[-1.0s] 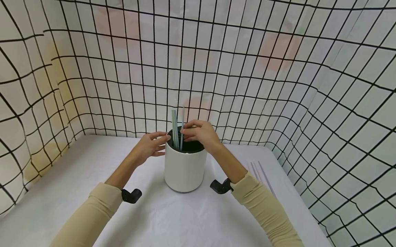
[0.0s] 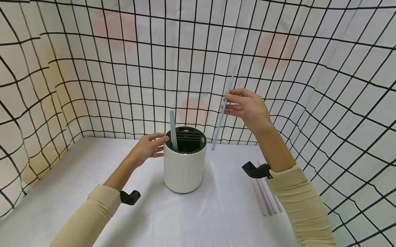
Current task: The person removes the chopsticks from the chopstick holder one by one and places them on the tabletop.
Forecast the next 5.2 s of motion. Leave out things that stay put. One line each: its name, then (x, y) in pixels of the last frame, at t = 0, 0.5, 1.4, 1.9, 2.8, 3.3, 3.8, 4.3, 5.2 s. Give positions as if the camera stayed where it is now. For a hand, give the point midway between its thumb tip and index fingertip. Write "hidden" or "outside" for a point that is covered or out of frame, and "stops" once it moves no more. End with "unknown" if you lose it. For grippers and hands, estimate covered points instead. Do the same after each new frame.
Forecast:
light blue chopstick: (224, 108) (244, 132) (254, 177) (251, 185) (253, 188) (253, 189) stops
right hand: (229, 95) (247, 119) (252, 162) (250, 171) (250, 175) (250, 176) (249, 162) (226, 130) (183, 132)

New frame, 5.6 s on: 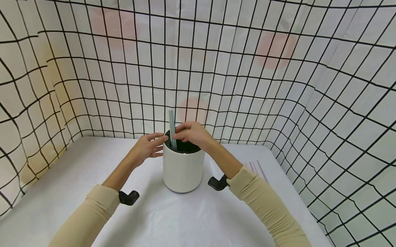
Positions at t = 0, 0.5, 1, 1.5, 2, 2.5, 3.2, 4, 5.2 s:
light blue chopstick: (174, 130) (175, 130) (178, 129) (188, 122) (211, 106) (229, 122) (238, 154) (247, 179) (248, 187)
right hand: (176, 134) (177, 135) (180, 133) (191, 119) (214, 98) (231, 112) (239, 140) (245, 163) (246, 173)

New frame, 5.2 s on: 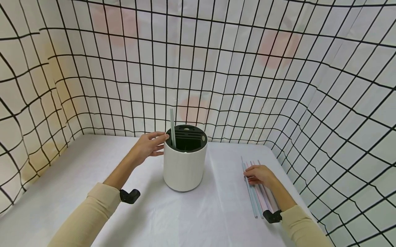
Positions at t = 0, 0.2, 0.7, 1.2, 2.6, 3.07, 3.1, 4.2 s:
right hand: (246, 172) (247, 173) (246, 175) (248, 174) (190, 133) (179, 137) stops

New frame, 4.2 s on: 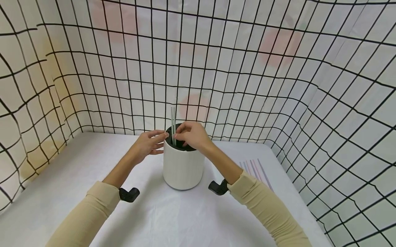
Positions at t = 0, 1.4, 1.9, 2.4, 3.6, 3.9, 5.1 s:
pale green chopstick: (174, 126) (211, 102) (225, 121) (231, 132) (254, 179) (252, 186) (248, 192)
right hand: (178, 135) (216, 93) (228, 108) (233, 119) (250, 159) (248, 169) (246, 178)

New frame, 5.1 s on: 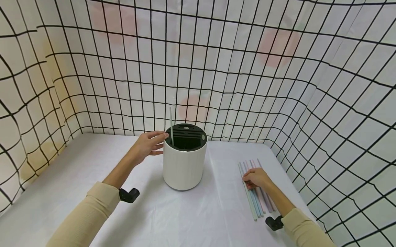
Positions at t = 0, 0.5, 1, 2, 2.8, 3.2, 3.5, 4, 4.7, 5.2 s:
pale green chopstick: (171, 126) (171, 126) (171, 126) (171, 126) (171, 127) (173, 126) (179, 123) (192, 114) (222, 114) (230, 143)
right hand: (245, 178) (241, 160) (214, 131) (176, 130) (174, 132) (175, 131) (181, 124) (196, 109) (225, 103) (232, 129)

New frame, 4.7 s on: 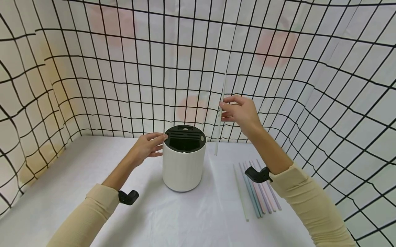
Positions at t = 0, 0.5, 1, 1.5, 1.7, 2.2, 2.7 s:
pale green chopstick: (220, 115) (229, 143) (233, 170) (235, 189) (235, 190) stops
right hand: (223, 104) (231, 130) (234, 156) (233, 171) (234, 174) (235, 175) (239, 174)

